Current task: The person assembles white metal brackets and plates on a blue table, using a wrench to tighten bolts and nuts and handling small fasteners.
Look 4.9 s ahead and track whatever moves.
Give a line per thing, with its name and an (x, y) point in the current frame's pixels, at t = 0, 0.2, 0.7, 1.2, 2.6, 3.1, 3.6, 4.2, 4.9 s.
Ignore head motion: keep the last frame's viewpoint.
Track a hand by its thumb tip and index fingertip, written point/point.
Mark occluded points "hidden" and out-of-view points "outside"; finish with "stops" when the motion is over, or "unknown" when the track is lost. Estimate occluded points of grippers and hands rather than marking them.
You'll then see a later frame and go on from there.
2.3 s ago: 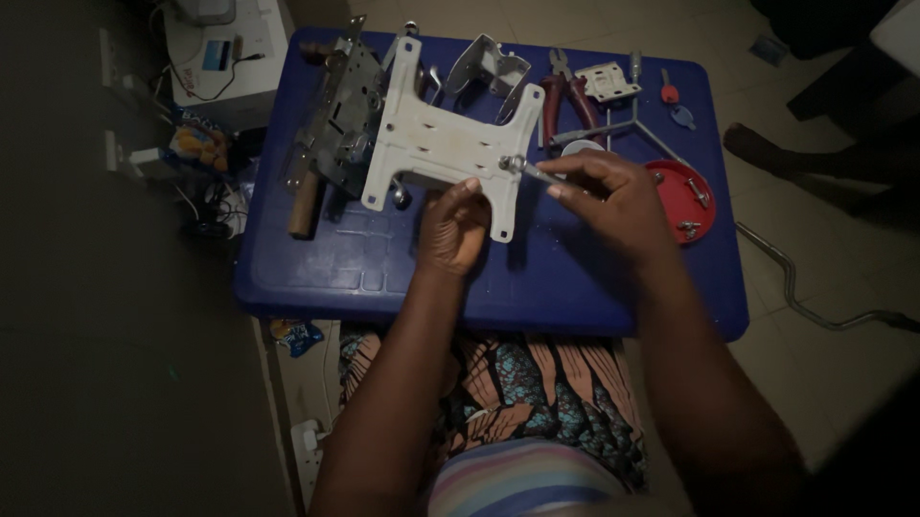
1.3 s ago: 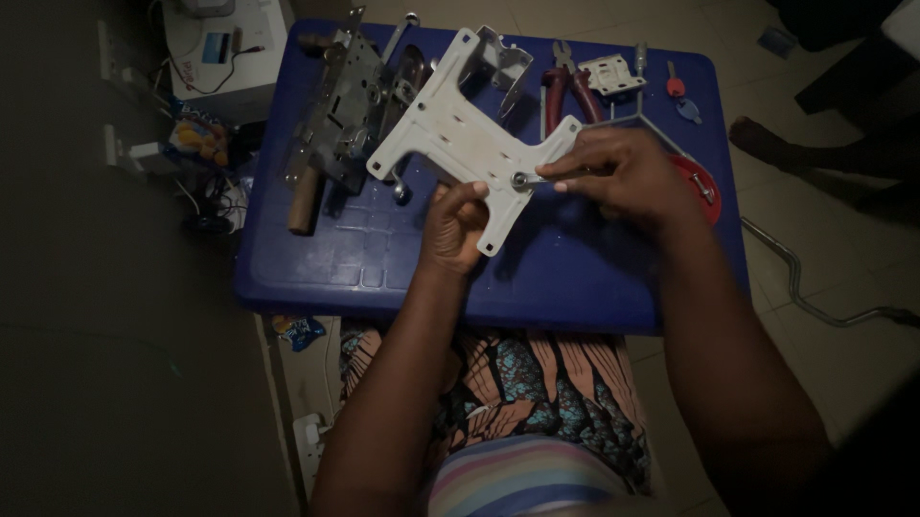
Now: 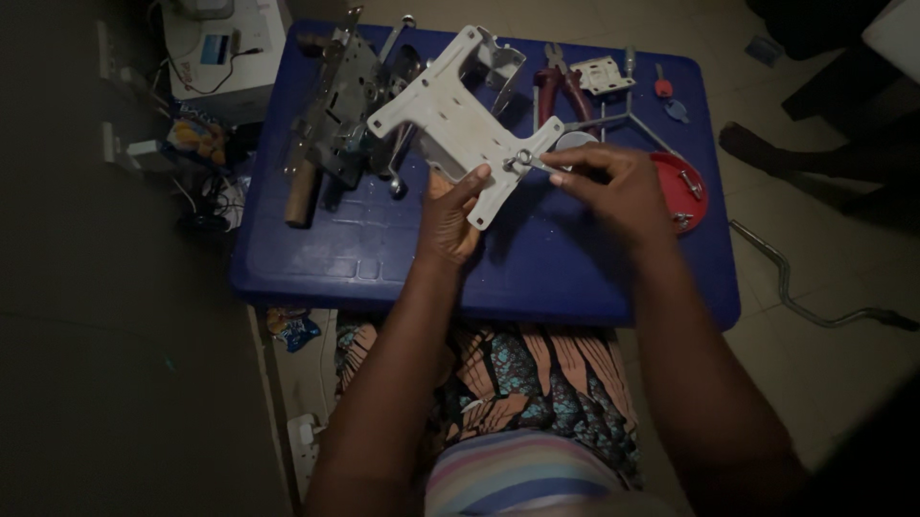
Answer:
white H-shaped metal bracket: (463, 126) (469, 127) (466, 130) (459, 129) (483, 126) (478, 124) (469, 124) (472, 134) (481, 129)
small silver combination wrench: (553, 171) (548, 172) (544, 177) (537, 186) (554, 189) (543, 190) (586, 208) (573, 212) (574, 212)
left hand: (486, 174)/(458, 138) (487, 172)/(461, 138) (489, 179)/(468, 145) (482, 187)/(469, 149) (499, 183)/(480, 139) (495, 171)/(480, 137) (492, 171)/(460, 138) (492, 168)/(480, 149) (498, 171)/(485, 145)
right hand: (554, 184)/(548, 160) (548, 183)/(539, 159) (541, 185)/(532, 162) (521, 191)/(519, 168) (550, 200)/(550, 177) (543, 198)/(546, 181) (585, 218)/(587, 195) (574, 222)/(574, 203) (584, 218)/(591, 196)

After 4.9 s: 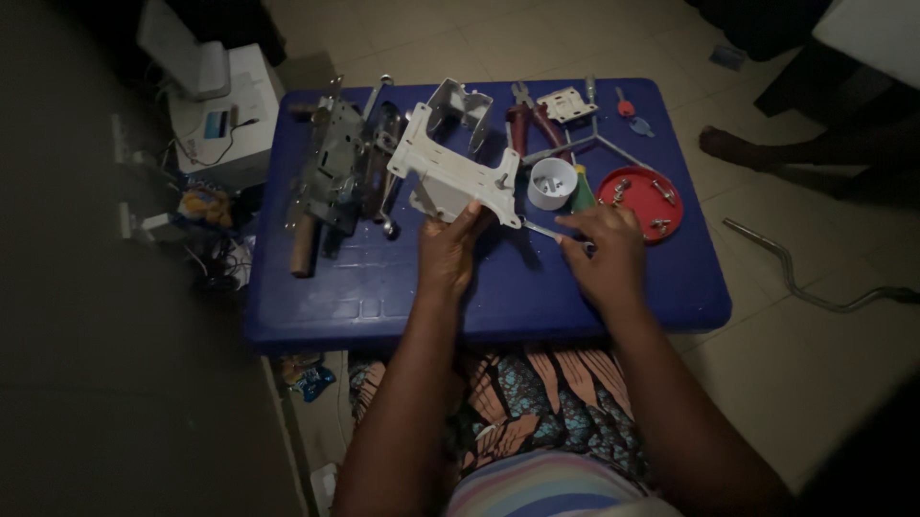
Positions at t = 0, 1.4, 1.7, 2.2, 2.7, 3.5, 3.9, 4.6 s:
white H-shaped metal bracket: (454, 172) (518, 172) (504, 155) (478, 194) (482, 201) stops
left hand: (474, 207)/(461, 185) (475, 221)/(469, 187) (506, 231)/(484, 194) (512, 239)/(501, 207) (509, 242)/(503, 213) (487, 239)/(489, 212) stops
right hand: (560, 240)/(562, 219) (550, 210)/(546, 170) (550, 196)/(541, 163) (550, 214)/(543, 190) (625, 191)/(618, 179) (646, 203)/(637, 184) (633, 208)/(638, 198) (625, 212)/(628, 200)

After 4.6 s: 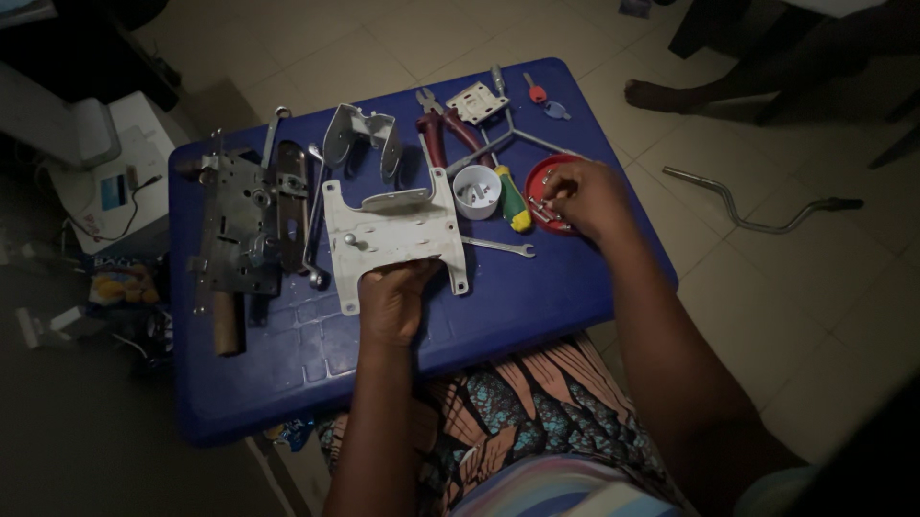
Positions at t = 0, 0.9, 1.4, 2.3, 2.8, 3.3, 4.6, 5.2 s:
long silver bolt: hidden hidden hidden hidden (583, 174) (565, 174) (485, 245) (452, 275)
left hand: (415, 269)/(410, 248) (415, 271)/(411, 248) (415, 269)/(410, 251) (413, 268)/(408, 250) (413, 270)/(411, 250) (414, 272)/(414, 253) (389, 253)/(413, 254) (440, 281)/(426, 249)
right hand: (547, 208)/(547, 195) (547, 194)/(548, 187) (558, 183)/(556, 174) (539, 201)/(542, 192) (591, 180)/(590, 167) (572, 188)/(570, 173) (488, 251)/(483, 237) (462, 285)/(455, 266)

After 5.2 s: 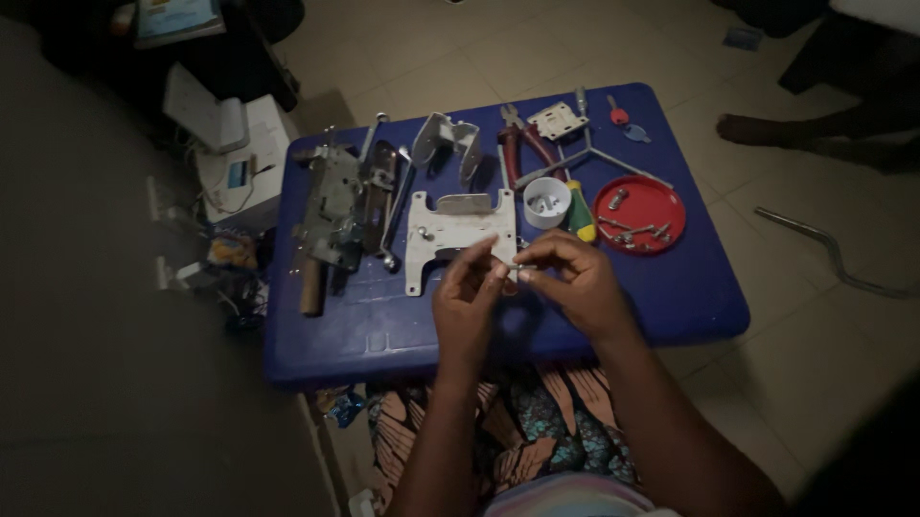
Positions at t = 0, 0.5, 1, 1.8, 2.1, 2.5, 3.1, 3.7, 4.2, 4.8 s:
left hand: (504, 269)/(496, 240) (507, 280)/(505, 272) (506, 279)/(505, 275) stops

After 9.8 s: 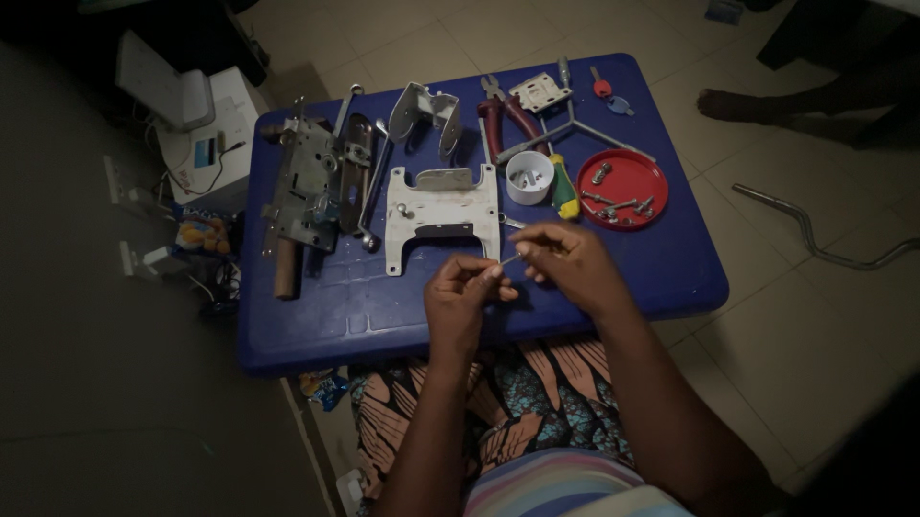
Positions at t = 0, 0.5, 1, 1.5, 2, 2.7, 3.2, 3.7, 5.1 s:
long silver bolt: (509, 260) (509, 261) (508, 260) (508, 258) (508, 254) (506, 254) (504, 252) (495, 251) (446, 222)
small silver nut: (519, 254) (519, 254) (519, 253) (518, 253) (519, 252) (521, 250) (549, 236) (558, 252) (483, 268)
left hand: (495, 268)/(494, 267) (495, 266)/(493, 267) (493, 267)/(492, 266) (494, 266)/(493, 265) (496, 260)/(495, 258) (495, 259)/(492, 258) (486, 259)/(487, 256) (482, 257)/(481, 257) (444, 261)/(432, 254)
right hand: (522, 251)/(516, 243) (524, 254)/(515, 242) (523, 257)/(515, 242) (524, 253)/(515, 243) (525, 251)/(519, 238) (526, 253)/(520, 227) (547, 247)/(546, 225) (555, 261)/(557, 244) (455, 241)/(454, 232)

